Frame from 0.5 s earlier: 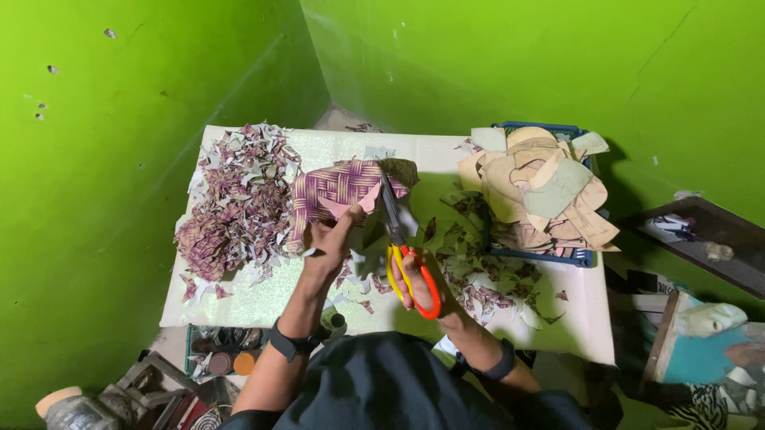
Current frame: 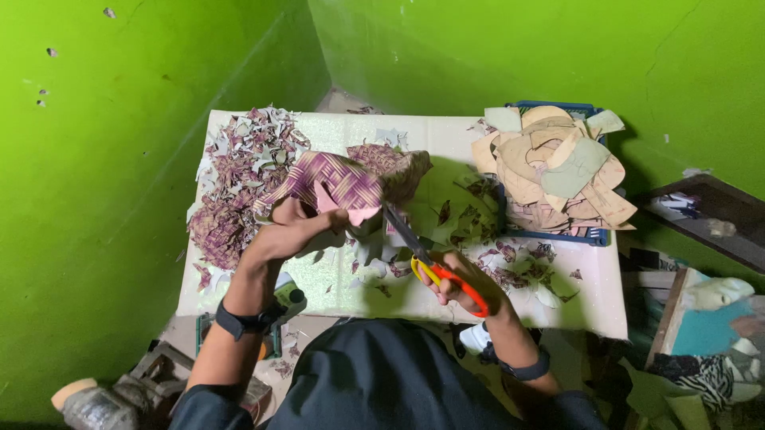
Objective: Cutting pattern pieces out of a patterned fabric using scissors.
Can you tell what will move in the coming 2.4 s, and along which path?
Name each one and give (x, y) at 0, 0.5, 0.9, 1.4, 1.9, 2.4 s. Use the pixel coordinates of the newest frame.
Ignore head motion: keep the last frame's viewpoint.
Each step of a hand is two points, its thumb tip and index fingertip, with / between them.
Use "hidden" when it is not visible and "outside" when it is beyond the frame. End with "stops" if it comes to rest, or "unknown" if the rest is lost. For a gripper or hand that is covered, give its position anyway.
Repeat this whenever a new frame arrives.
scissors with orange and yellow handles: (428, 260) (388, 282) (355, 298) (347, 301) (348, 297) (327, 292)
purple patterned fabric with pink template: (335, 189) (304, 216) (271, 229) (260, 232) (252, 226) (263, 230)
left hand: (338, 217)/(344, 221) (299, 252)/(252, 256) (268, 266)/(230, 263) (252, 268)/(208, 260) (247, 263)/(205, 257) (257, 269)/(225, 269)
right hand: (441, 289)/(433, 281) (388, 315)/(391, 297) (360, 337)/(369, 306) (351, 343)/(364, 309) (338, 323)/(378, 308) (322, 335)/(349, 302)

